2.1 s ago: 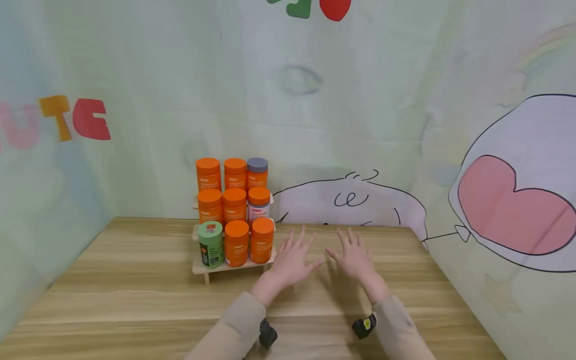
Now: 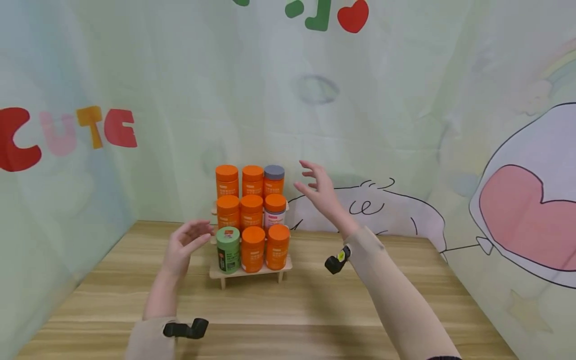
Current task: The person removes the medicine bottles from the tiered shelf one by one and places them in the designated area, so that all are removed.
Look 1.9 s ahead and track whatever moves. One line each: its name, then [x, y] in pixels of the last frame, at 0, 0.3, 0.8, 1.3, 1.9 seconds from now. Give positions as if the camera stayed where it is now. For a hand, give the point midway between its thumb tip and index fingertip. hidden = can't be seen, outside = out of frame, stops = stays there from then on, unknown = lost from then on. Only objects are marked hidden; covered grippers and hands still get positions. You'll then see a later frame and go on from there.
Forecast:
left hand: [200, 227] [194, 237] [198, 247] [207, 255] [209, 259]
right hand: [286, 172] [278, 168] [272, 172] [267, 174] [262, 176]

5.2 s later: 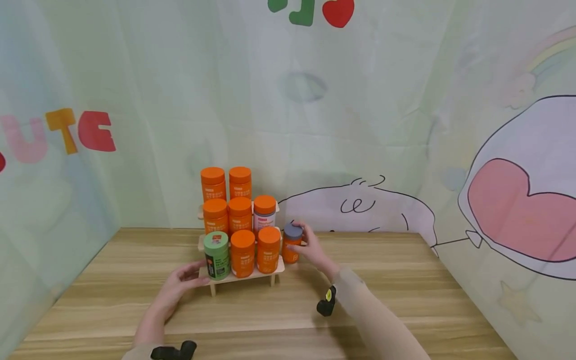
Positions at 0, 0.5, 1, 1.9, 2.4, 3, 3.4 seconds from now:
right hand: [281, 233] [281, 234] [289, 216] [250, 174] [230, 173] [229, 179] [229, 180]

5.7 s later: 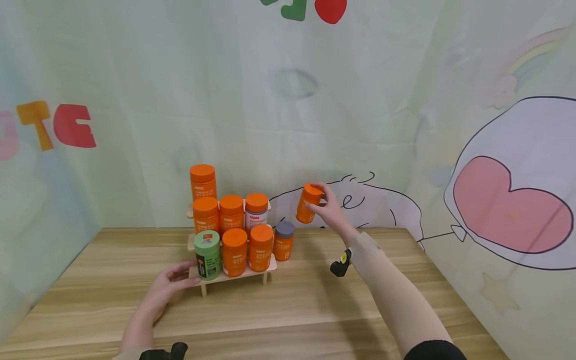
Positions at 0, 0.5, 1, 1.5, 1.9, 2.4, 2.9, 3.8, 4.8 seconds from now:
orange bottle with orange lid: [309, 203] [310, 222] [308, 233] [306, 240] [304, 242] [304, 242] [303, 242] [300, 246] [300, 246]
right hand: [298, 194] [299, 212] [298, 223] [296, 229] [293, 231] [293, 233] [294, 232] [290, 191] [203, 157]

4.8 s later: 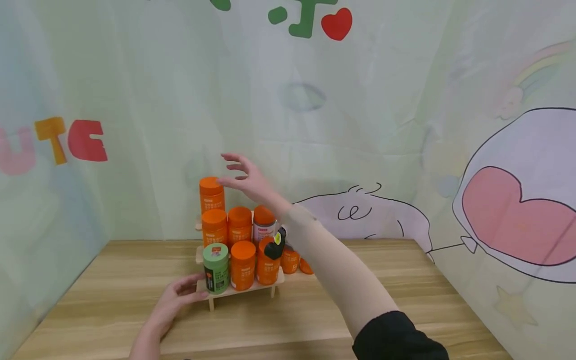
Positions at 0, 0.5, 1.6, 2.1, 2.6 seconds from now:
orange bottle with orange lid: [212, 196] [212, 196] [214, 197] [220, 186] [257, 168]
right hand: [213, 169] [197, 185] [199, 188] [208, 173] [245, 155]

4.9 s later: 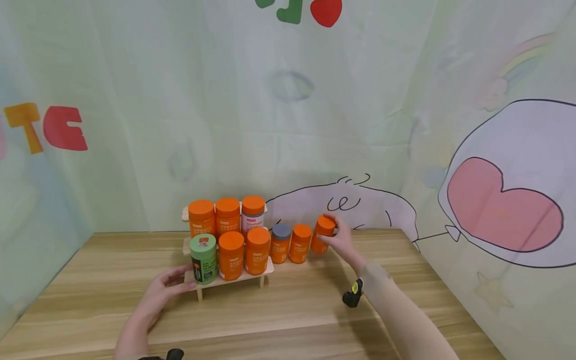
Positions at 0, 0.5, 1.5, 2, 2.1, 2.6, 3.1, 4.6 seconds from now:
right hand: [310, 224] [308, 230] [307, 231] [313, 215] [313, 212] [299, 194] [272, 188] [243, 205]

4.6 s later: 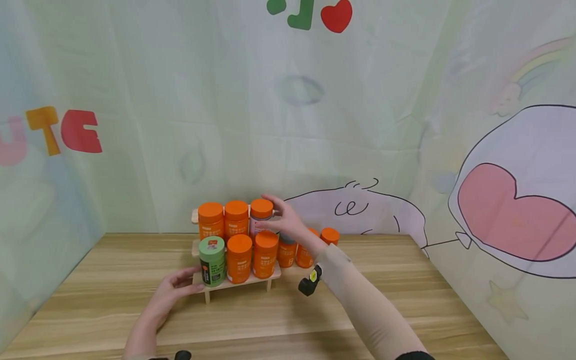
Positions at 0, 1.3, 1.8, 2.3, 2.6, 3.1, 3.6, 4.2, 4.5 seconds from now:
clear pink-labeled bottle with orange lid: [261, 218] [261, 218] [261, 218] [267, 215] [274, 213] [296, 208] [322, 209] [349, 216] [356, 221]
right hand: [251, 208] [250, 208] [250, 208] [255, 205] [263, 202] [284, 197] [310, 198] [337, 203] [344, 208]

